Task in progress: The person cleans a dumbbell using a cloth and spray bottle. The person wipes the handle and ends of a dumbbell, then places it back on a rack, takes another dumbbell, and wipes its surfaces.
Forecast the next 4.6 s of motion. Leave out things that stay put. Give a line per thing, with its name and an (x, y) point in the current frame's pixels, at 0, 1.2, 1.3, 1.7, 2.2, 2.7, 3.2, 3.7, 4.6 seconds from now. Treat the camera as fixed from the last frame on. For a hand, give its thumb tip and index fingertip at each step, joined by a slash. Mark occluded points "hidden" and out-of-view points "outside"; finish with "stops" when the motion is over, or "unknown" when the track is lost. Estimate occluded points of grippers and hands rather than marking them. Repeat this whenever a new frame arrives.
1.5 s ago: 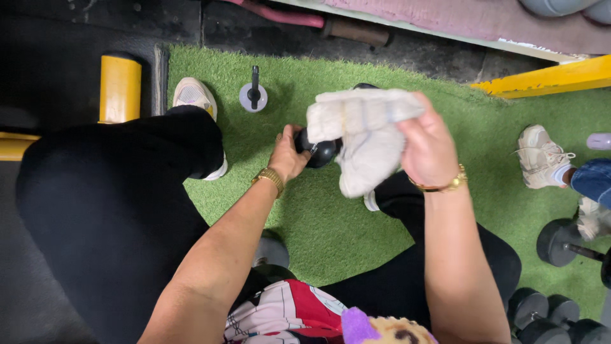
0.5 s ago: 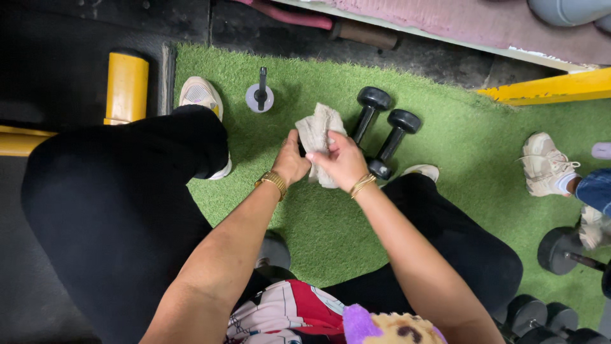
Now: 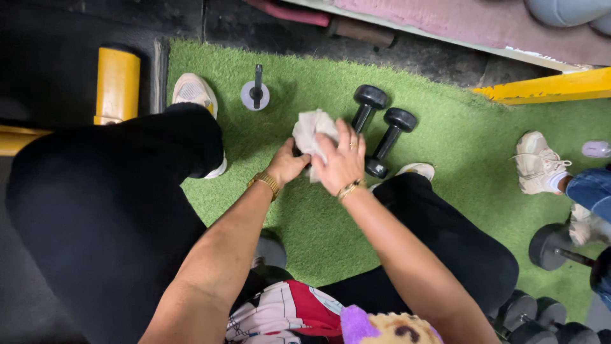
small black dumbbell: (304, 150) (305, 147) (309, 144) (304, 147) (316, 145) (309, 149) (313, 148) (306, 148) (312, 135)
off-white cleaning cloth: (315, 136) (315, 133) (321, 138) (316, 142) (317, 170) (329, 160) (318, 180) (324, 132) (332, 149)
left hand: (316, 164)/(307, 150) (317, 160)/(307, 145) (315, 156)/(308, 142) (315, 169)/(308, 151) (311, 163)/(303, 147) (318, 168)/(308, 143) (319, 170)/(308, 149) (317, 153)/(305, 144) (308, 145)/(295, 139)
right hand: (317, 160)/(319, 141) (320, 159)/(317, 137) (321, 135)/(323, 120) (318, 129)/(315, 123) (338, 157)/(321, 156) (326, 155)/(334, 142) (335, 165)/(323, 168) (313, 168)/(324, 143) (325, 156)/(342, 148)

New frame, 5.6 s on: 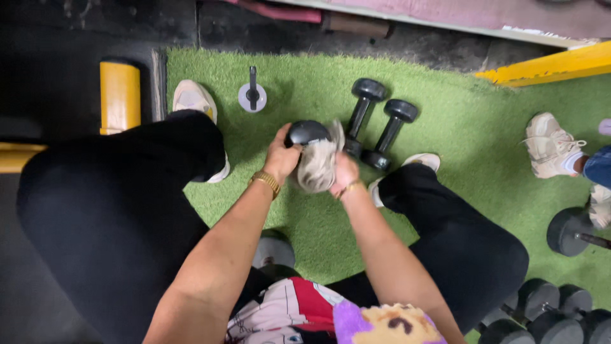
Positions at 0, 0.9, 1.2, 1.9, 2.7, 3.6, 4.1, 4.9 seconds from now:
small black dumbbell: (307, 136) (302, 140) (298, 148) (305, 140) (301, 140) (297, 147) (306, 142) (306, 141)
off-white cleaning cloth: (319, 162) (316, 122) (309, 130) (322, 155) (314, 128) (296, 124) (323, 148) (325, 157)
right hand: (327, 151)/(321, 150) (327, 147)/(321, 124) (313, 161)/(307, 143) (335, 134)/(344, 137) (318, 134)/(321, 119) (301, 143)/(297, 128) (335, 138)/(339, 139) (324, 144)/(330, 135)

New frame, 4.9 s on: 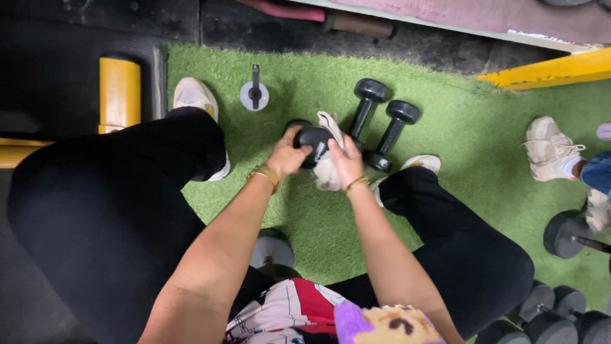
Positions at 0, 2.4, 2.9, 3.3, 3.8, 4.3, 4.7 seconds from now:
small black dumbbell: (309, 141) hidden (306, 143) (298, 142) (303, 141) (299, 147) (296, 141)
off-white cleaning cloth: (328, 158) hidden (325, 135) (320, 143) (322, 145) (312, 124) (312, 121)
left hand: (315, 153)/(305, 134) (340, 185)/(347, 148) (296, 160)/(308, 125) (293, 171)/(298, 123) (299, 172)/(296, 124) stops
right hand: (327, 144)/(333, 136) (324, 152)/(335, 129) (324, 148)/(332, 128) (315, 184)/(318, 152) (329, 132)/(340, 132) (319, 153)/(313, 131) (314, 142)/(315, 121)

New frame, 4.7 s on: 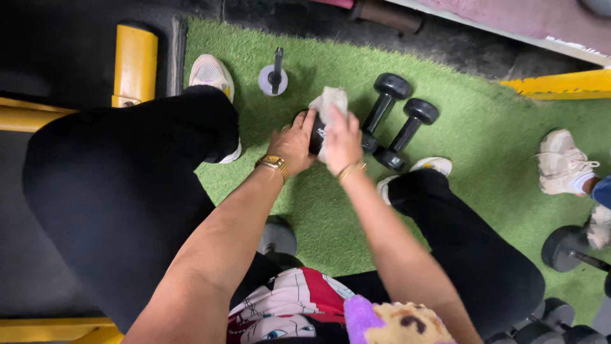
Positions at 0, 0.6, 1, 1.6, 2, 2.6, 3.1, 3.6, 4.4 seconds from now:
small black dumbbell: (313, 132) (323, 132) (313, 134) (314, 143) (311, 145) (302, 139) (298, 141) (297, 134) (293, 144)
off-white cleaning cloth: (330, 113) (321, 172) (338, 122) (323, 184) (322, 184) (307, 143) (307, 148) (310, 142) (302, 126)
left hand: (315, 163)/(312, 114) (314, 165)/(310, 114) (312, 167)/(309, 118) (310, 184)/(309, 146) (313, 187)/(306, 157) (310, 175)/(284, 144) (303, 182)/(274, 147) (310, 170)/(274, 138) (302, 183)/(275, 144)
right hand: (330, 135)/(333, 113) (340, 153)/(350, 160) (321, 153)/(339, 130) (328, 149)/(313, 155) (315, 148)/(307, 154) (301, 137)/(300, 135) (306, 142)/(307, 139) (304, 136)/(302, 148) (292, 127)/(295, 120)

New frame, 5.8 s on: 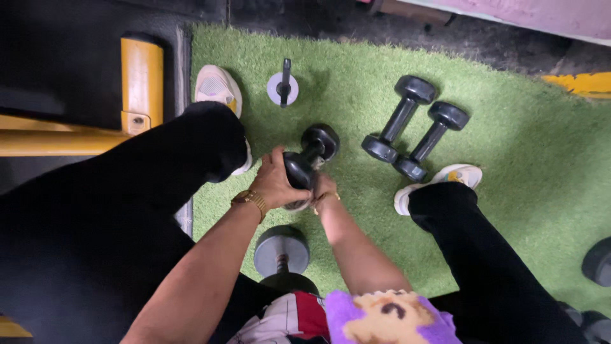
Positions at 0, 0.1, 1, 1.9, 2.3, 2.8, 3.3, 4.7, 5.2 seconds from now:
off-white cleaning cloth: (305, 196) (303, 199) (345, 117) (318, 124) (332, 135) (338, 159) (336, 141) (342, 162) (317, 135)
left hand: (311, 200)/(284, 156) (310, 198)/(284, 155) (313, 194)/(281, 153) (305, 214)/(303, 162) (307, 211)/(304, 160) (301, 208)/(296, 158) (304, 207)/(297, 160) (308, 203)/(293, 159) (302, 206)/(288, 158)
right hand: (313, 168)/(315, 168) (308, 168)/(310, 167) (355, 107)/(356, 100) (310, 136)/(311, 140) (336, 145)/(332, 142) (338, 184)/(336, 163) (333, 171)/(333, 149) (353, 158)/(358, 159) (322, 161)/(314, 142)

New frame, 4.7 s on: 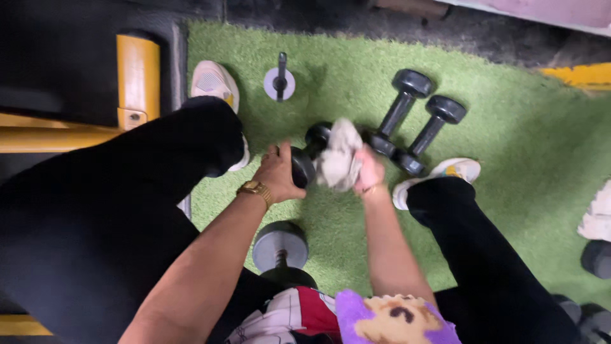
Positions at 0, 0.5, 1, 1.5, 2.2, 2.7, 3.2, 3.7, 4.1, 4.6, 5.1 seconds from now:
small black dumbbell: (310, 153) (309, 155) (318, 157) (326, 183) (333, 160) (319, 169) stops
off-white cleaning cloth: (339, 157) (313, 129) (313, 158) (313, 185) (349, 172) (320, 139) (341, 170) (335, 150) (338, 159) (340, 194) (348, 184)
left hand: (305, 197)/(290, 153) (299, 200)/(284, 152) (310, 205)/(295, 159) (326, 154)/(295, 142) (327, 198)/(324, 147) (307, 217)/(310, 167) (311, 215)/(315, 167) (306, 215)/(311, 165) stops
right hand: (350, 152)/(355, 153) (319, 156)/(311, 136) (308, 150)/(305, 159) (306, 196)/(319, 184) (351, 176)/(358, 158) (313, 143)/(322, 139) (348, 189)/(339, 174) (332, 172)/(326, 153) (338, 188)/(341, 159) (319, 200)/(328, 181) (344, 181)/(341, 170)

